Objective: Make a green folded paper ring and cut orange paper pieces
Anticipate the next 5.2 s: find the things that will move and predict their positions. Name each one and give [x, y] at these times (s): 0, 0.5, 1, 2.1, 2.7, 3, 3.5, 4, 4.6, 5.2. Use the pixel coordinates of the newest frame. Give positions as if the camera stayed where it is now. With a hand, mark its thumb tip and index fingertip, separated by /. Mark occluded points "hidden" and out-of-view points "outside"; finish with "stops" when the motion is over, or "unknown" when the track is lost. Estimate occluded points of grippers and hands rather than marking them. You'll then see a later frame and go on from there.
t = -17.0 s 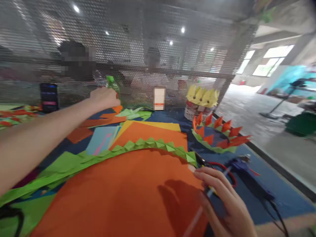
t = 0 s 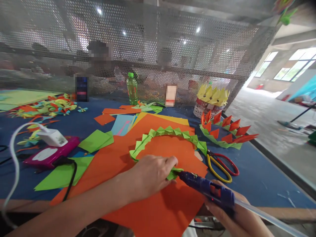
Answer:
green folded paper strip (ring): [153, 133] [152, 133] [151, 134] [151, 133] [152, 133] [153, 133] [154, 132] [153, 132] [151, 133] [147, 134]
blue hot glue gun: [210, 190] [206, 189] [205, 189] [213, 190] [246, 194] [294, 179] [275, 164] [267, 160] [264, 162] [264, 162]
left hand: [175, 180]/[172, 169] [172, 180]/[171, 169] [171, 181]/[171, 171] [174, 182]/[170, 169] [170, 178]/[168, 168] [168, 173]/[168, 166] [167, 173]/[168, 166] [168, 174]/[167, 165] [167, 175]/[163, 167] [162, 171]/[159, 162]
right hand: [208, 200]/[205, 188] [208, 200]/[202, 192] [207, 199]/[201, 195] [214, 202]/[209, 198] [241, 205]/[235, 190] [290, 186]/[293, 175] [273, 166]/[274, 163] [263, 160]/[258, 154] [207, 145]/[194, 147] [176, 159]/[176, 158]

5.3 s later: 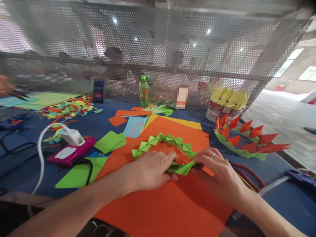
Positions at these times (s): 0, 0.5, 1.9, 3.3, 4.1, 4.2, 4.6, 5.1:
green folded paper strip (ring): [160, 138] [161, 138] [166, 142] stops
left hand: [175, 178]/[172, 168] [176, 182]/[170, 174] [178, 183]/[170, 181] [179, 180]/[175, 179] [178, 172]/[171, 176] [178, 172]/[171, 175] [178, 175]/[169, 178] [178, 176]/[172, 176]
right hand: [194, 167]/[193, 168] [193, 168]/[188, 167] [187, 171]/[183, 168] [196, 172]/[183, 172] [207, 158]/[197, 154] [204, 161]/[195, 155] [191, 172]/[188, 172] [193, 170]/[187, 174]

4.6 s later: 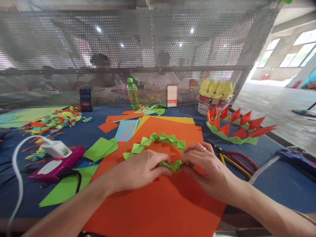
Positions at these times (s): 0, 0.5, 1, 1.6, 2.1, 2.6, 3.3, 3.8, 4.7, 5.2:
green folded paper strip (ring): [157, 138] [156, 138] [158, 135] [158, 136] [158, 136] [159, 137] [159, 137] [159, 135] [163, 138] [162, 135]
left hand: [171, 171]/[163, 175] [171, 172]/[165, 173] [172, 169]/[171, 159] [170, 168]/[170, 172] [171, 170]/[167, 177] [173, 175]/[175, 173] [173, 172]/[168, 178] [179, 183]/[174, 187] [145, 152]/[136, 151] [140, 150]/[143, 145]
right hand: [185, 166]/[181, 167] [186, 164]/[181, 169] [186, 163]/[183, 168] [187, 163]/[184, 168] [183, 175]/[183, 172] [187, 172]/[191, 177] [186, 173]/[183, 176] [189, 173]/[184, 181] [187, 149]/[189, 148] [189, 149]/[183, 145]

